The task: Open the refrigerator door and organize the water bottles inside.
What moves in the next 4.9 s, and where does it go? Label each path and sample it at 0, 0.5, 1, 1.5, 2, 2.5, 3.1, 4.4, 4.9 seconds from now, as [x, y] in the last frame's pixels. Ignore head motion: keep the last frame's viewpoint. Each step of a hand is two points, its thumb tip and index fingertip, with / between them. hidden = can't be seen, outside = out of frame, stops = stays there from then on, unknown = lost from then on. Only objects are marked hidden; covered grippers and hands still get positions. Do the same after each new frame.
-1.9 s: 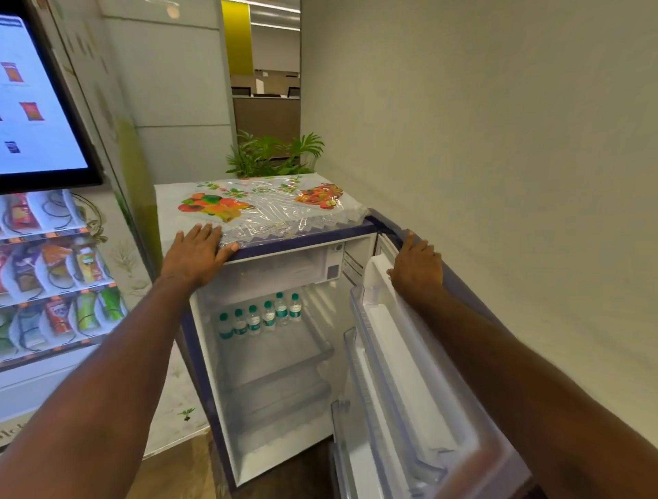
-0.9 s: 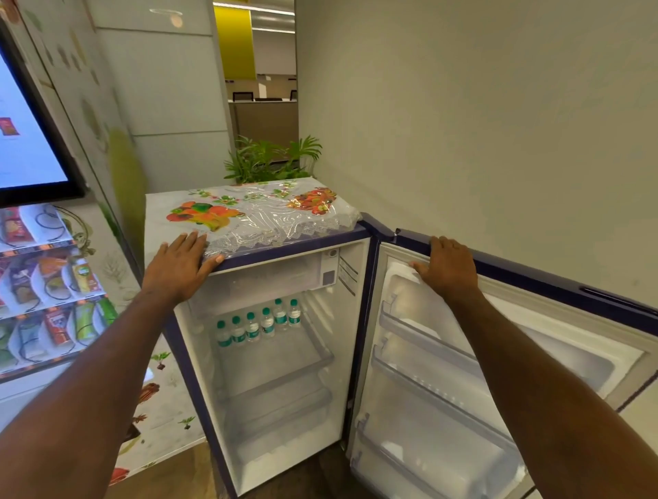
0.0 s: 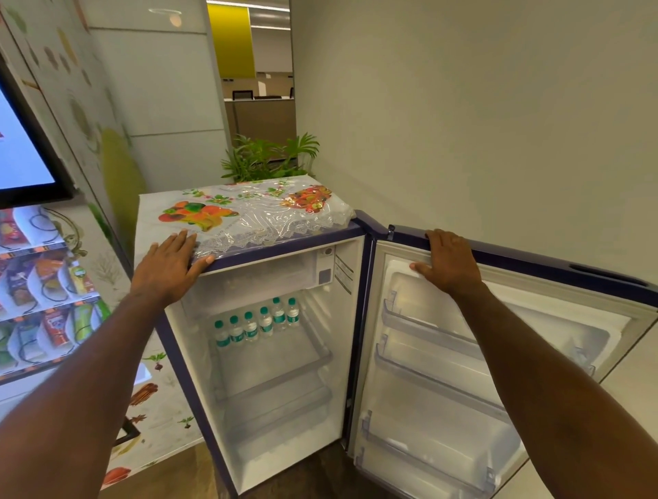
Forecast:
refrigerator door: [473, 376] [474, 373] [315, 402] stops
small teal-capped water bottle: [221, 334] [221, 334] [221, 334] [221, 334] [221, 334] [221, 334] [221, 334] [228, 339] [236, 358]
small teal-capped water bottle: [235, 330] [235, 330] [235, 330] [235, 330] [235, 330] [235, 330] [235, 330] [240, 338] [254, 352]
left hand: [209, 256]/[193, 233] [209, 257]/[193, 234] [233, 292]/[211, 259] [248, 375]/[226, 344] [251, 371]/[233, 346] [256, 372]/[239, 359] [228, 331]/[210, 325] [222, 333]/[217, 331] [230, 356]/[231, 344]
right hand: [411, 262]/[428, 235] [410, 260]/[429, 233] [379, 288]/[397, 252] [310, 350]/[320, 313] [266, 362]/[275, 338] [254, 359]/[258, 341] [236, 325]/[234, 312] [236, 331]/[238, 322] [250, 345]/[256, 336]

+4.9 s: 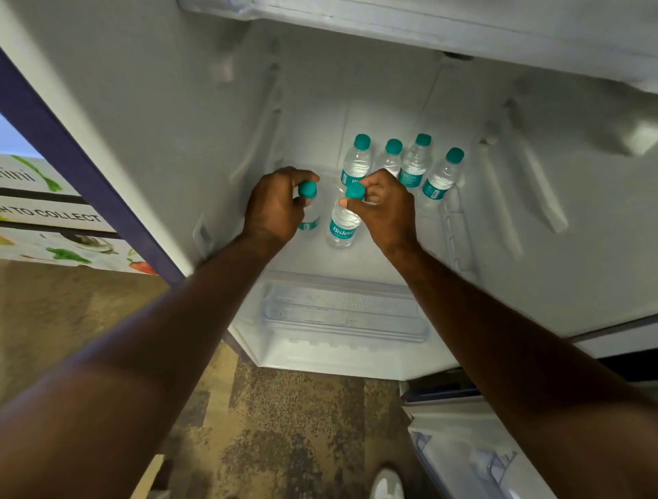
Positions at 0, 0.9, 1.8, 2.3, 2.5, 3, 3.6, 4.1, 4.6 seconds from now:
small teal-capped water bottle: [307, 209] [313, 222] [283, 245] [282, 247] [284, 246] [293, 248] stops
small teal-capped water bottle: [347, 217] [351, 223] [317, 240] [312, 246] [313, 246] [320, 255] stops
small teal-capped water bottle: [356, 162] [356, 162] [356, 162] [356, 162] [356, 162] [356, 162] [356, 162] [360, 182] [365, 179]
small teal-capped water bottle: [389, 162] [389, 162] [389, 162] [389, 162] [389, 162] [389, 162] [389, 162] [387, 173] [393, 187]
left hand: [299, 201]/[310, 177] [320, 199]/[308, 185] [282, 223]/[282, 194] [283, 232]/[281, 190] [294, 223]/[285, 187] [323, 167]/[318, 148] [385, 140]/[363, 112] [371, 151]/[361, 132] [378, 156]/[362, 142]
right hand: [343, 197]/[361, 187] [344, 206]/[361, 194] [317, 225]/[326, 203] [311, 237]/[316, 215] [311, 237]/[317, 218] [354, 203]/[362, 185] [385, 142]/[401, 129] [383, 153]/[399, 146] [392, 175]/[411, 169]

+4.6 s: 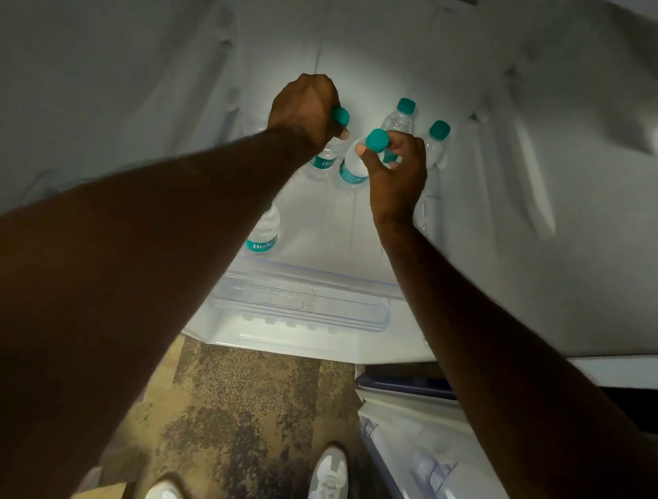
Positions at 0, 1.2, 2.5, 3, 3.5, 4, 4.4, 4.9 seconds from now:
small teal-capped water bottle: [329, 146] [299, 236] [295, 233] [303, 244] stops
small teal-capped water bottle: [361, 160] [336, 236] [334, 240] stops
small teal-capped water bottle: [398, 125] [398, 125] [398, 125] [398, 125] [398, 125] [394, 166] [398, 157] [395, 152]
small teal-capped water bottle: [435, 145] [435, 145] [435, 145] [435, 145] [435, 145] [423, 160] [424, 162] [434, 182]
left hand: [348, 120]/[331, 99] [317, 217]/[318, 191] [308, 220]/[311, 195] [332, 161]/[327, 178] [404, 110]/[392, 95] [412, 145]/[417, 96] [402, 128]/[412, 103] [408, 141]/[393, 116]
right hand: [363, 145]/[387, 141] [348, 219]/[347, 202] [329, 228]/[339, 211] [369, 217]/[352, 206] [421, 139]/[444, 131] [420, 150]/[445, 124] [424, 137]/[444, 122] [435, 174]/[454, 168]

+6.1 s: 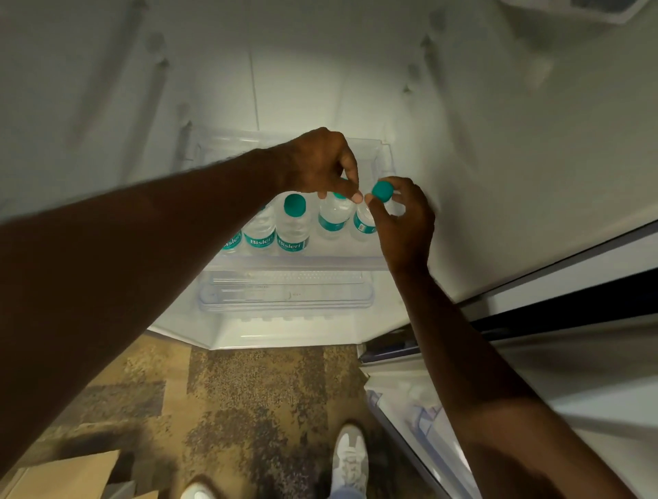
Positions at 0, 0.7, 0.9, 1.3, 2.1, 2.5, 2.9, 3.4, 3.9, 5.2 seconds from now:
small teal-capped water bottle: [334, 213] [327, 199] [323, 200] [323, 202] [324, 208] [325, 210] [330, 222] [329, 226] stops
small teal-capped water bottle: [370, 213] [366, 200] [368, 201] [370, 206] [363, 212] [361, 216] [367, 223] [363, 229] [362, 230] [374, 218]
left hand: [360, 197]/[355, 191] [326, 179]/[345, 170] [335, 188]/[343, 170] [338, 185]/[334, 167] [341, 191]/[329, 171] [340, 194]/[329, 173] [344, 203]/[332, 183] [341, 211]/[333, 192] [342, 224]/[333, 202] [268, 286]/[263, 243]
right hand: [370, 194]/[385, 184] [369, 186]/[376, 162] [365, 179]/[390, 172] [375, 190]/[390, 187] [358, 188]/[379, 188] [370, 195]/[371, 185] [379, 198]/[389, 173] [359, 209]/[369, 205] [362, 213]/[363, 201] [339, 260]/[367, 232]

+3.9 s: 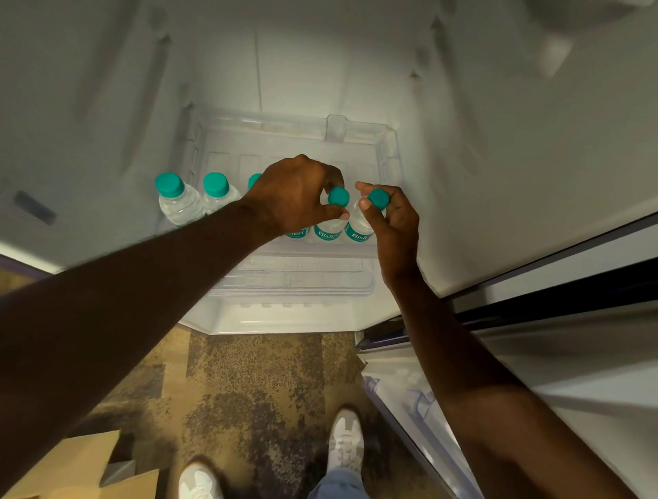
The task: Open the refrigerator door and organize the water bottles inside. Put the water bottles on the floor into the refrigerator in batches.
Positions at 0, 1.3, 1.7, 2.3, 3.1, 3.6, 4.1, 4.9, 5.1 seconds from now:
small teal-capped water bottle: [332, 217] [308, 239] stops
small teal-capped water bottle: [365, 217] [384, 198] stops
left hand: [346, 210]/[338, 188] [275, 269]/[270, 226] [179, 378]/[165, 336] outside outside outside outside outside outside
right hand: [366, 199]/[367, 187] [344, 245]/[372, 218] [241, 327]/[266, 290] [61, 477]/[70, 421] outside outside outside outside outside

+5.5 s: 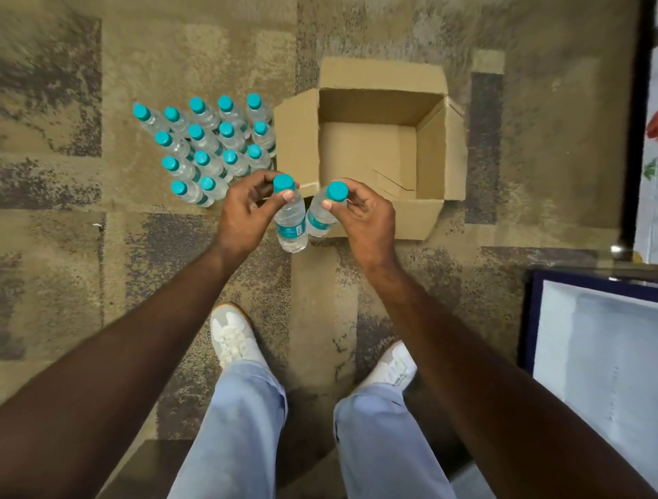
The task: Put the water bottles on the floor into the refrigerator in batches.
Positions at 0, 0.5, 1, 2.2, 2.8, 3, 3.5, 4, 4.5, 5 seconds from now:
small teal-capped water bottle: [289, 215] [421, 228] [631, 278] outside outside outside outside hidden hidden outside
small teal-capped water bottle: [325, 210] [490, 246] outside hidden outside outside outside hidden hidden hidden
left hand: [291, 194]/[288, 186] [428, 196]/[421, 185] outside/[631, 236] unknown
right hand: [326, 205]/[337, 183] [510, 237]/[525, 216] outside unknown

